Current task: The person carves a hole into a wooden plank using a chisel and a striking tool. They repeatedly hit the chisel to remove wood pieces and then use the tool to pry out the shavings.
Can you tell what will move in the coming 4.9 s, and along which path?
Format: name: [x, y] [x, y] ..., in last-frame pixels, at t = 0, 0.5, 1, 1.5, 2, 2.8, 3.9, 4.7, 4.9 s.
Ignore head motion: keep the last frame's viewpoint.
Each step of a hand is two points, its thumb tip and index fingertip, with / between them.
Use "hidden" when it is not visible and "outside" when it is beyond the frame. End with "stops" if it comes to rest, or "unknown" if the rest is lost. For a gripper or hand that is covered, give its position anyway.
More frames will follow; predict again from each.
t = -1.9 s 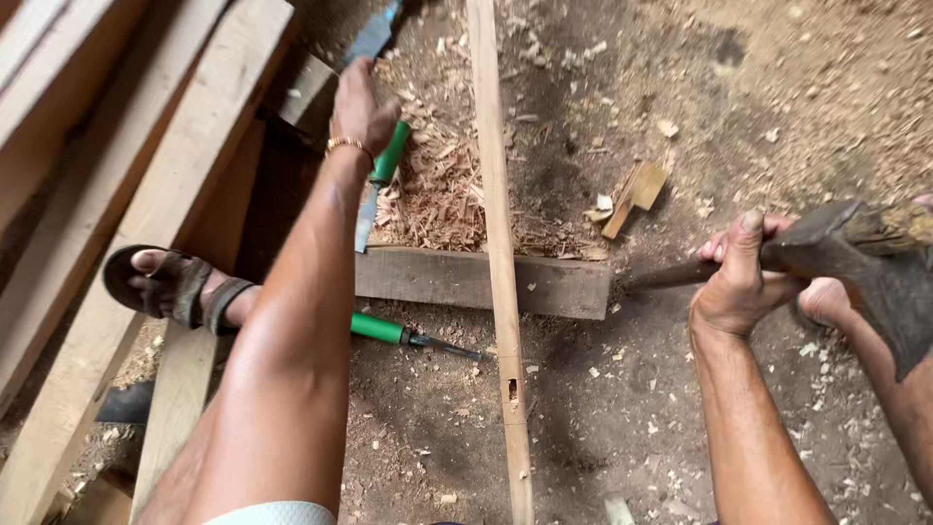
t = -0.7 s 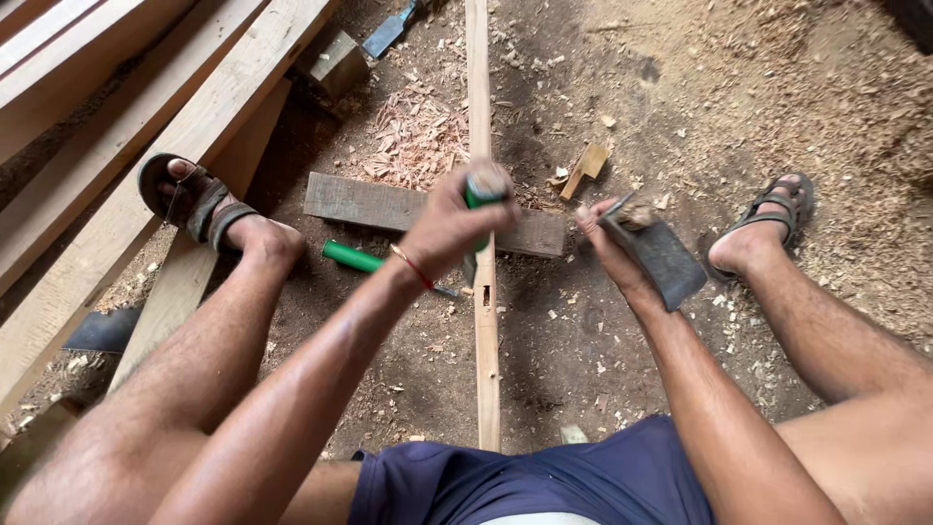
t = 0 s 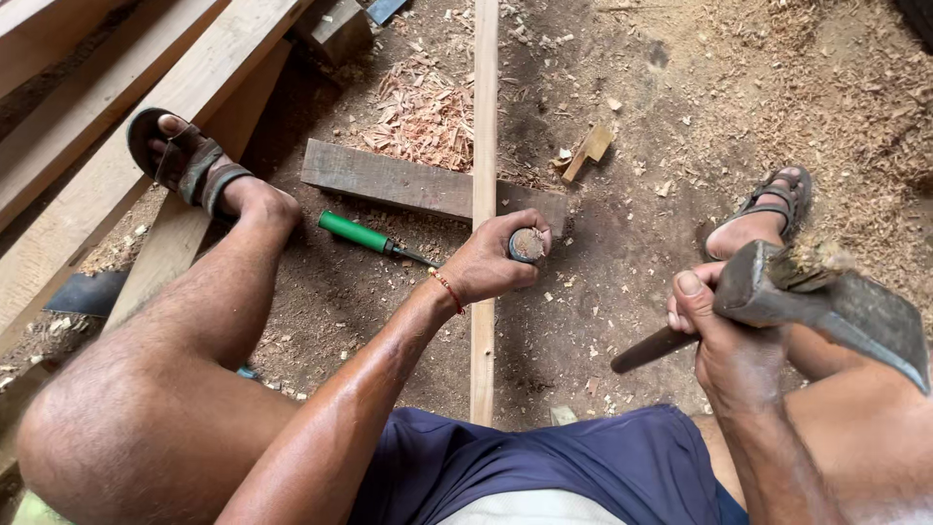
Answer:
green-handled flat chisel with frayed end: [523, 246] [515, 268] [504, 269] [508, 269] [500, 237] [507, 233] [515, 256] [506, 258] [512, 293]
steel adze with dark wooden handle: [765, 299] [678, 310] [578, 274] [594, 287] [686, 270] [644, 271] [631, 256] [602, 304] [581, 292]
left hand: [533, 276]/[547, 251] [529, 295]/[535, 273] [528, 296]/[529, 269] [530, 284]/[537, 255] [514, 265]/[524, 246] [515, 264]/[527, 246] [530, 282]/[531, 270] [518, 284]/[524, 268] [524, 300]/[529, 268]
right hand: [686, 279]/[697, 278] [597, 279]/[605, 282] [571, 279]/[574, 286] [559, 281]/[567, 273] [606, 277]/[633, 289] [570, 294]/[590, 264] [576, 276]/[592, 246] [562, 281]/[580, 272] [548, 286]/[570, 277]

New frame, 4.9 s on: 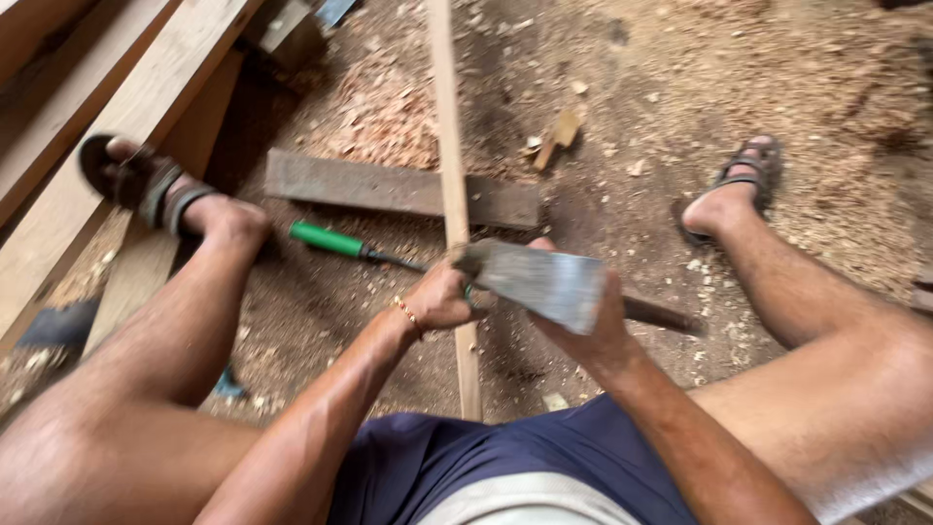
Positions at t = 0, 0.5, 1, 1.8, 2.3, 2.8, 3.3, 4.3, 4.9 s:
green-handled flat chisel with frayed end: [475, 296] [466, 245] [469, 259] [131, 152] [119, 133] [180, 152] [377, 176] [513, 258] [515, 261]
steel adze with dark wooden handle: [547, 287] [636, 290] [549, 308] [596, 263] [529, 264] [491, 257] [525, 208] [626, 267] [625, 269]
left hand: [496, 297]/[498, 265] [494, 265]/[495, 252] [490, 281]/[494, 259] [211, 145]/[127, 113] [198, 129]/[119, 107] [252, 145]/[185, 124] [414, 183]/[412, 168] [530, 292]/[538, 265] [518, 294]/[538, 269]
right hand: [513, 284]/[534, 273] [551, 271]/[577, 276] [517, 288]/[517, 270] [506, 258]/[510, 229] [491, 257]/[476, 237] [511, 268]/[504, 253] [507, 247]/[516, 247] [571, 252]/[575, 249] [568, 252]/[572, 251]

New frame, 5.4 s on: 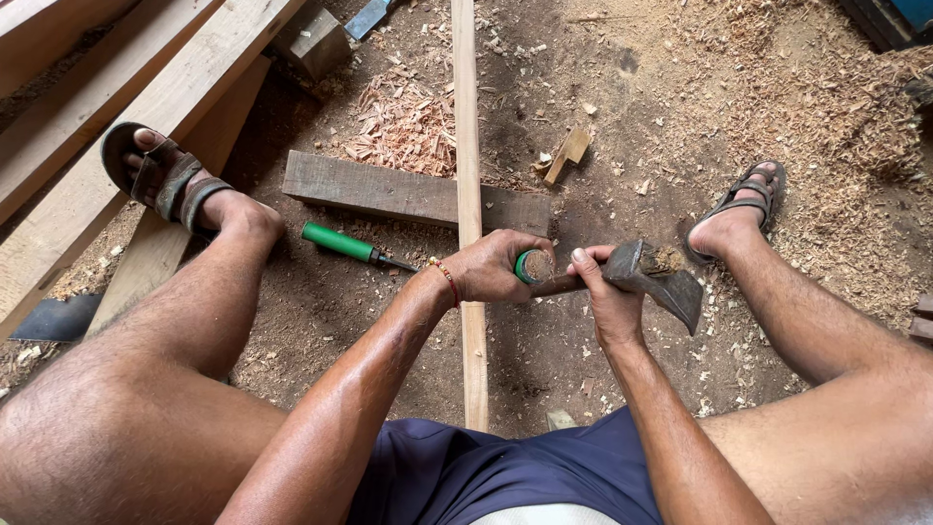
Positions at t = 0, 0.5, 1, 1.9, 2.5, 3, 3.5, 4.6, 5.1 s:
green-handled flat chisel with frayed end: [532, 267] [537, 276] [534, 268] [535, 265] [530, 267] [511, 268] [494, 264] hidden hidden
steel adze with dark wooden handle: [633, 273] [634, 274] [631, 278] [622, 277] [618, 276] [612, 306] [579, 288] [574, 298] [555, 297]
left hand: [530, 300]/[550, 272] [528, 305]/[554, 282] [531, 299]/[558, 275] [560, 294]/[559, 277] [555, 296]/[551, 280] [519, 298]/[544, 274] [516, 297]/[535, 269] [517, 300]/[536, 272] [513, 299]/[520, 272]
right hand: [579, 258]/[581, 256] [578, 258]/[581, 256] [572, 264]/[574, 262] [562, 266]/[563, 265] [557, 268]/[559, 263] [570, 285]/[571, 261] [552, 286]/[555, 261] [540, 293]/[547, 267] [525, 299]/[530, 273]

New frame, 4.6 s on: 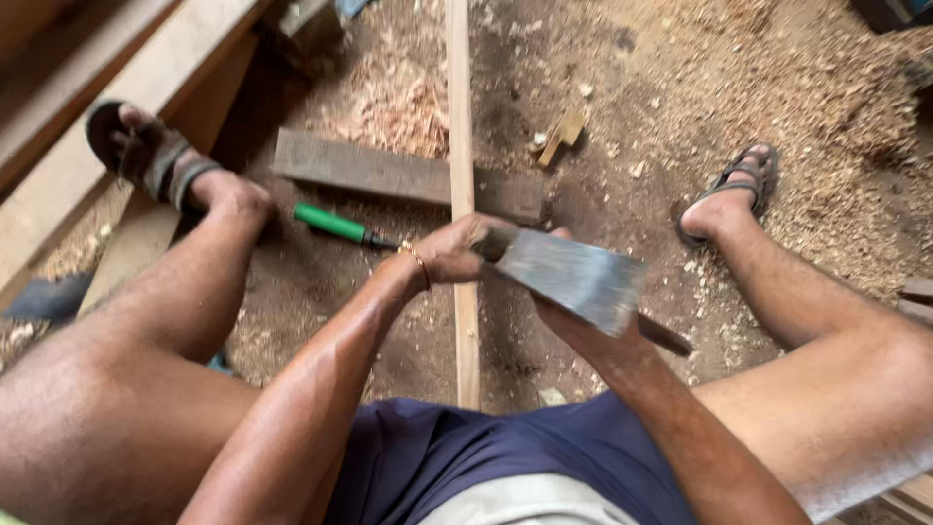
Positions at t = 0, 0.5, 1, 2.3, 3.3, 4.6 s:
green-handled flat chisel with frayed end: hidden hidden [497, 249] [522, 234] [514, 220] [523, 243]
steel adze with dark wooden handle: [566, 279] [546, 278] [632, 274] [650, 239] [636, 228] [621, 227]
left hand: [510, 282]/[530, 254] [506, 281]/[513, 254] [504, 266]/[517, 246] [521, 264]/[544, 233] [519, 253]/[537, 224] [511, 268]/[549, 233]
right hand: [532, 273]/[538, 246] [517, 279]/[521, 253] [565, 256]/[577, 237] [571, 253]/[584, 244] [566, 248]/[582, 252] [554, 257]/[567, 261]

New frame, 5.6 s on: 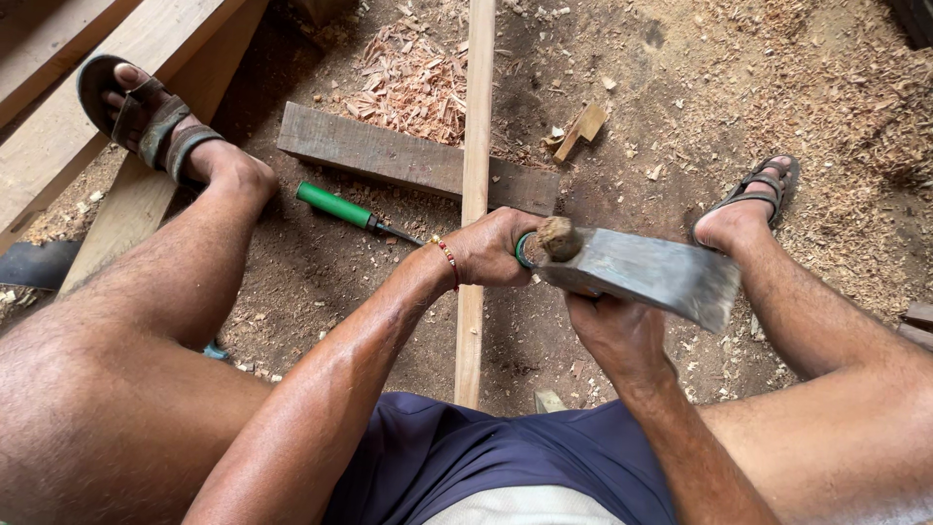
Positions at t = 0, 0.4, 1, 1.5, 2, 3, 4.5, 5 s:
green-handled flat chisel with frayed end: [528, 251] [518, 248] [500, 233] [527, 234] [525, 239] [503, 259] [524, 250] [532, 240]
steel adze with dark wooden handle: [624, 271] [620, 285] [586, 272] [653, 257] [651, 262] [595, 278] [647, 283] [660, 258]
left hand: [532, 278]/[564, 255] [536, 277]/[544, 262] [530, 257]/[540, 226] [526, 267]/[551, 240] [527, 269]/[549, 242] [529, 277]/[548, 254] [526, 267]/[544, 256] [541, 271]/[566, 231]
right hand: [570, 276]/[576, 266] [570, 272]/[568, 263] [556, 256]/[560, 252] [575, 268]/[595, 257] [567, 274]/[596, 248] [560, 268]/[561, 254] [574, 262]/[594, 242] [579, 264]/[598, 264]

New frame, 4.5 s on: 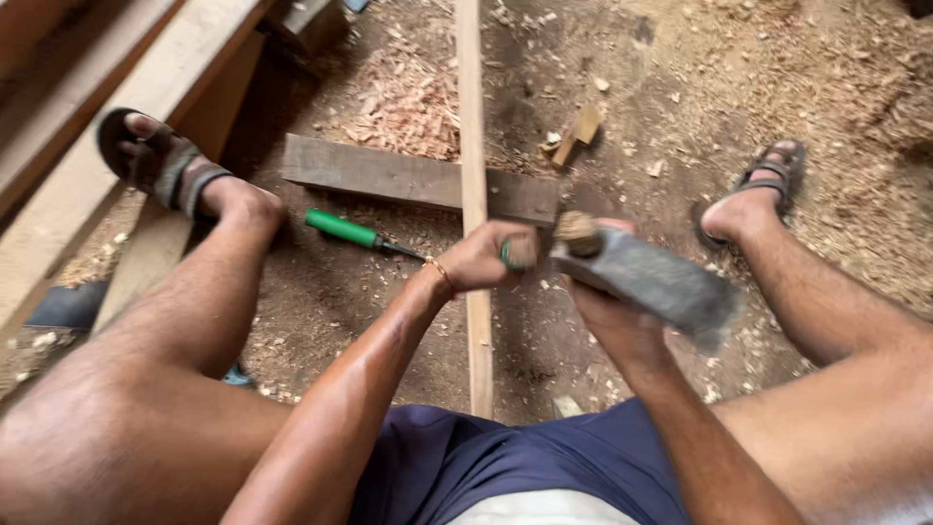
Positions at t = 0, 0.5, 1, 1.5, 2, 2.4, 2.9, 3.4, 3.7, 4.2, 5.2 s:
green-handled flat chisel with frayed end: [515, 254] [520, 244] [516, 245] [499, 261] [501, 252] [499, 239] [497, 220] [501, 248] [482, 263] [490, 257] [509, 244]
steel adze with dark wooden handle: [634, 277] [647, 250] [637, 253] [586, 273] [596, 285] [567, 275] [649, 263] [658, 258] [574, 272] [553, 282] [652, 259]
left hand: [519, 270]/[535, 258] [531, 273]/[553, 231] [521, 275]/[543, 246] [526, 281]/[539, 261] [511, 278]/[505, 256] [516, 278]/[528, 235] [514, 251]/[527, 234] [509, 273]/[524, 253] [509, 284]/[528, 256] [511, 283]/[519, 250] [521, 271]/[535, 239]
right hand: [560, 262]/[578, 241] [567, 263]/[587, 261] [558, 269]/[581, 250] [555, 269]/[553, 251] [556, 274]/[551, 257] [536, 271]/[538, 247] [568, 270]/[592, 240] [568, 269]/[591, 240] [529, 271]/[535, 254] [529, 277]/[531, 268] [565, 268]/[595, 245]

